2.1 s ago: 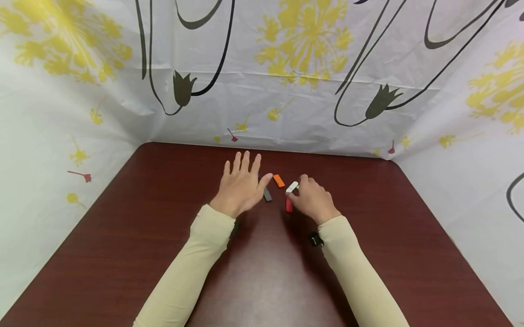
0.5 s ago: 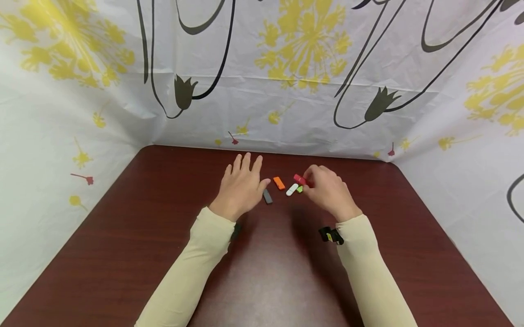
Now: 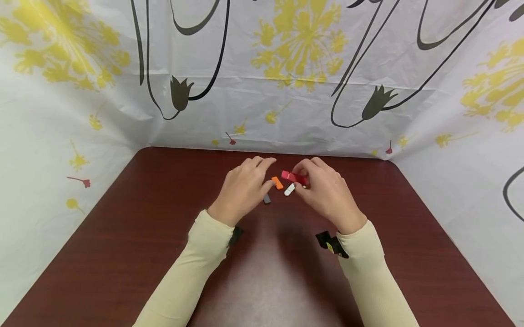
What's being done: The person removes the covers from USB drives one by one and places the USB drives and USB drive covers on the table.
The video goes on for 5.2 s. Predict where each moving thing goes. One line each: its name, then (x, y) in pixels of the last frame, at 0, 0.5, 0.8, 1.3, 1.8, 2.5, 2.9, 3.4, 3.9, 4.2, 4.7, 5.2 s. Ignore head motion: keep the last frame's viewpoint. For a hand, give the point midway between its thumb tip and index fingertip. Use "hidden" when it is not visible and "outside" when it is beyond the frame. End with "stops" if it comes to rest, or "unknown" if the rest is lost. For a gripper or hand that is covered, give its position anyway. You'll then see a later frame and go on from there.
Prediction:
red USB drive: (297, 179) (293, 183) (293, 182) (293, 182) (294, 181) (295, 181) (294, 180) (295, 181) (301, 178) (308, 174) (322, 182) (321, 198)
red USB drive cover: (285, 174) (278, 181) (279, 181) (278, 182) (279, 182) (279, 181) (279, 180) (279, 181) (273, 176) (268, 168) (259, 161) (257, 160)
left hand: (280, 172) (286, 183) (287, 183) (286, 183) (288, 183) (288, 183) (288, 182) (288, 183) (282, 177) (277, 170) (269, 163) (267, 162)
right hand: (301, 180) (293, 185) (291, 185) (290, 185) (291, 185) (292, 184) (291, 183) (292, 184) (299, 177) (309, 174) (327, 186) (331, 208)

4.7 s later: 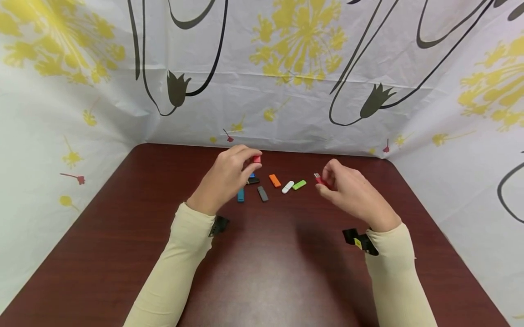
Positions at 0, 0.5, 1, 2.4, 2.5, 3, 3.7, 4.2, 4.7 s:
red USB drive: (320, 181) (319, 197) hidden (325, 241) stops
red USB drive cover: (257, 159) (255, 158) (255, 158) (259, 163) (260, 164) (272, 176) (305, 209) (313, 234) (318, 237)
left hand: (267, 162) (265, 160) (265, 161) (269, 166) (270, 167) (280, 178) (308, 212) (316, 234) (321, 237)
right hand: (325, 184) (328, 206) (329, 230) (324, 184) (323, 175) (328, 159) stops

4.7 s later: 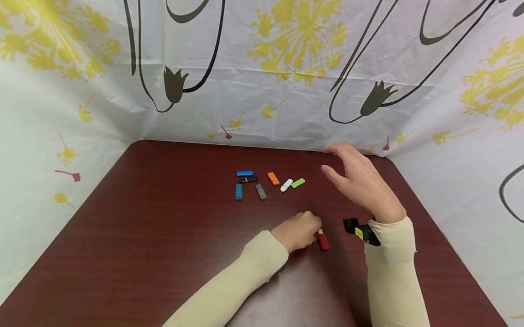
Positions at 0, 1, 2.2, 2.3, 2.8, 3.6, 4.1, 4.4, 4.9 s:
green USB drive: (300, 182) (300, 182) (300, 182) (298, 183) (304, 192) (305, 190) (304, 174) (303, 169) (294, 169)
green USB drive cover: (294, 185) (294, 185) (294, 185) (293, 186) (298, 194) (298, 190) (295, 172) (292, 167) (280, 168)
left hand: (319, 236) (282, 174) (260, 155) (262, 155) (262, 155) (262, 154) (263, 154) (268, 155) (283, 167)
right hand: (328, 159) (317, 154) (303, 182) (304, 186) (310, 193) (312, 192) (309, 177) (306, 173) (296, 174)

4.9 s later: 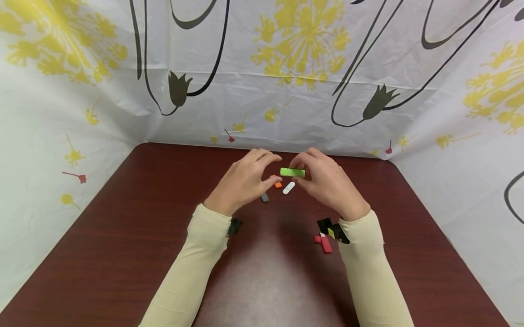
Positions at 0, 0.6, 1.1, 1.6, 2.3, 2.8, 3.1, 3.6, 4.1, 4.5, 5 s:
green USB drive: (296, 173) (292, 173) (293, 174) (294, 174) (307, 169) (313, 167) (319, 170) (314, 181) (309, 205) (305, 224) (300, 246)
green USB drive cover: (283, 172) (279, 171) (279, 173) (280, 172) (268, 166) stops
right hand: (298, 177) (292, 177) (291, 178) (294, 178) (308, 173) (316, 171) (322, 174) (323, 190) (311, 219) (313, 231) (307, 242)

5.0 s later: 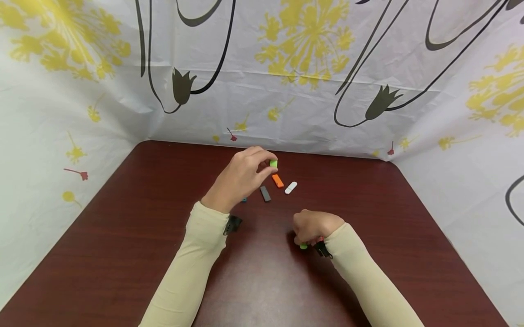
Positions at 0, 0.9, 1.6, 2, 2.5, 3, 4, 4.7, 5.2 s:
green USB drive cover: (273, 163) (275, 169) (279, 179) (286, 197) (293, 229) (295, 236) stops
left hand: (282, 168) (283, 172) (285, 183) (292, 201) (296, 227) (298, 233) (299, 234) (278, 193) (267, 172)
right hand: (309, 241) (303, 226) (310, 186) (311, 176) (317, 175) (320, 176) (320, 177) (310, 175) (293, 169)

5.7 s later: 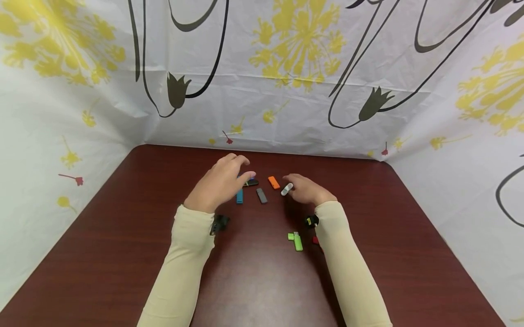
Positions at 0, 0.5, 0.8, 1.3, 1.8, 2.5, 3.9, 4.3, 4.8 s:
white USB drive: (287, 189) (288, 192) (290, 197) (288, 201) (280, 188) (279, 179) stops
left hand: (257, 170) (255, 170) (256, 171) (259, 173) (266, 177) (278, 181) stops
right hand: (292, 184) (294, 193) (296, 198) (297, 202) (288, 191) (286, 181) stops

